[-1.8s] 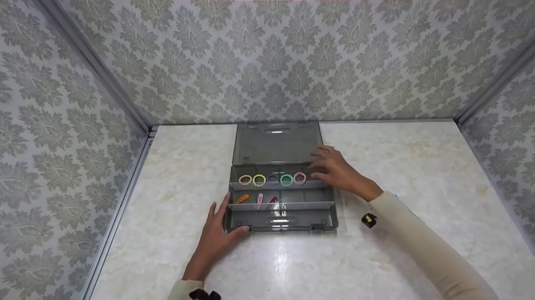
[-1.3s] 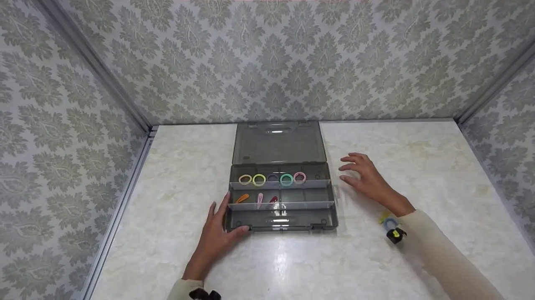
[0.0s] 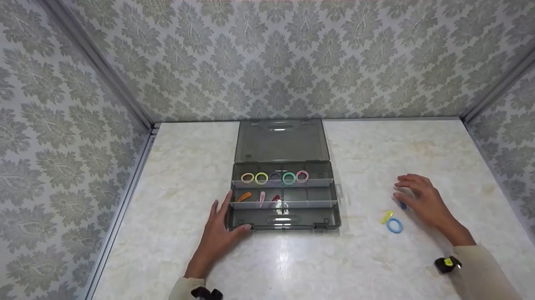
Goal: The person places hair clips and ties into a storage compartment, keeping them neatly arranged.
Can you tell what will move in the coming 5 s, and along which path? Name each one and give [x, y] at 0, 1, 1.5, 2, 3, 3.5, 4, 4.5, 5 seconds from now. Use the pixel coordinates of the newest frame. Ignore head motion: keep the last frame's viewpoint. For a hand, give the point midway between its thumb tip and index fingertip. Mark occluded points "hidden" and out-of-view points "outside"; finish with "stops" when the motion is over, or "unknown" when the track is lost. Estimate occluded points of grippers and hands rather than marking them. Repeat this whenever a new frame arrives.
blue hair clip: [403, 204] [402, 199] [396, 194] [372, 179] [337, 174] [324, 177] hidden hidden hidden
right hand: [388, 188] [395, 200] [391, 195] [369, 180] [333, 174] [321, 177] [304, 181] [290, 190] [284, 194]

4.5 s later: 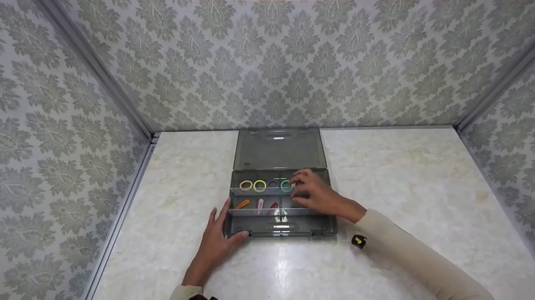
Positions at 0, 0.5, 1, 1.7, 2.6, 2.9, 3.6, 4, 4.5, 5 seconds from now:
blue hair tie: [391, 232] [391, 232] [391, 232] [391, 232] [391, 232] [391, 232] [392, 231] [392, 230] [381, 206] [354, 191]
right hand: [288, 197] [282, 201] [289, 195] [333, 190] [369, 222] [377, 229] [385, 233] [386, 231] [375, 208] [349, 192]

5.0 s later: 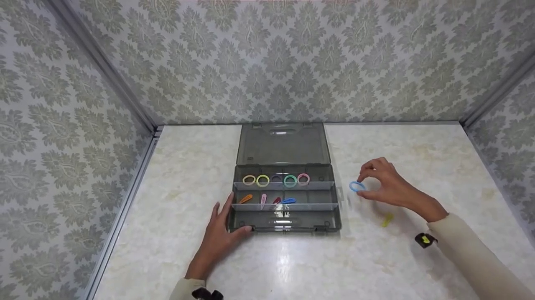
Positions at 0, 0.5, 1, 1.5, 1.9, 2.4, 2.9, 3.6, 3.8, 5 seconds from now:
blue hair tie: [358, 187] [338, 174] [326, 171] [320, 173] [317, 177] stops
right hand: [353, 188] [333, 177] [322, 174] [316, 174] [314, 175] [322, 172] [339, 175] [365, 196] [370, 201] [385, 215]

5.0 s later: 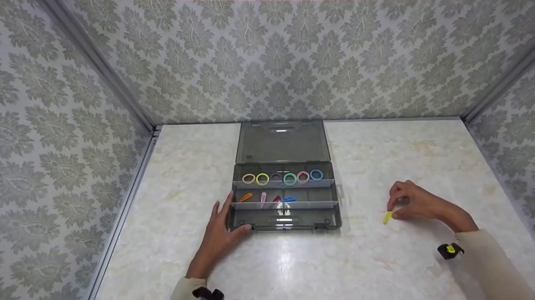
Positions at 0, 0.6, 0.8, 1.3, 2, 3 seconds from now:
yellow hair clip: [388, 216] [374, 196] [367, 187] [348, 179] [322, 186] [309, 194]
right hand: [385, 212] [373, 194] [368, 187] [348, 179] [322, 184] [308, 190]

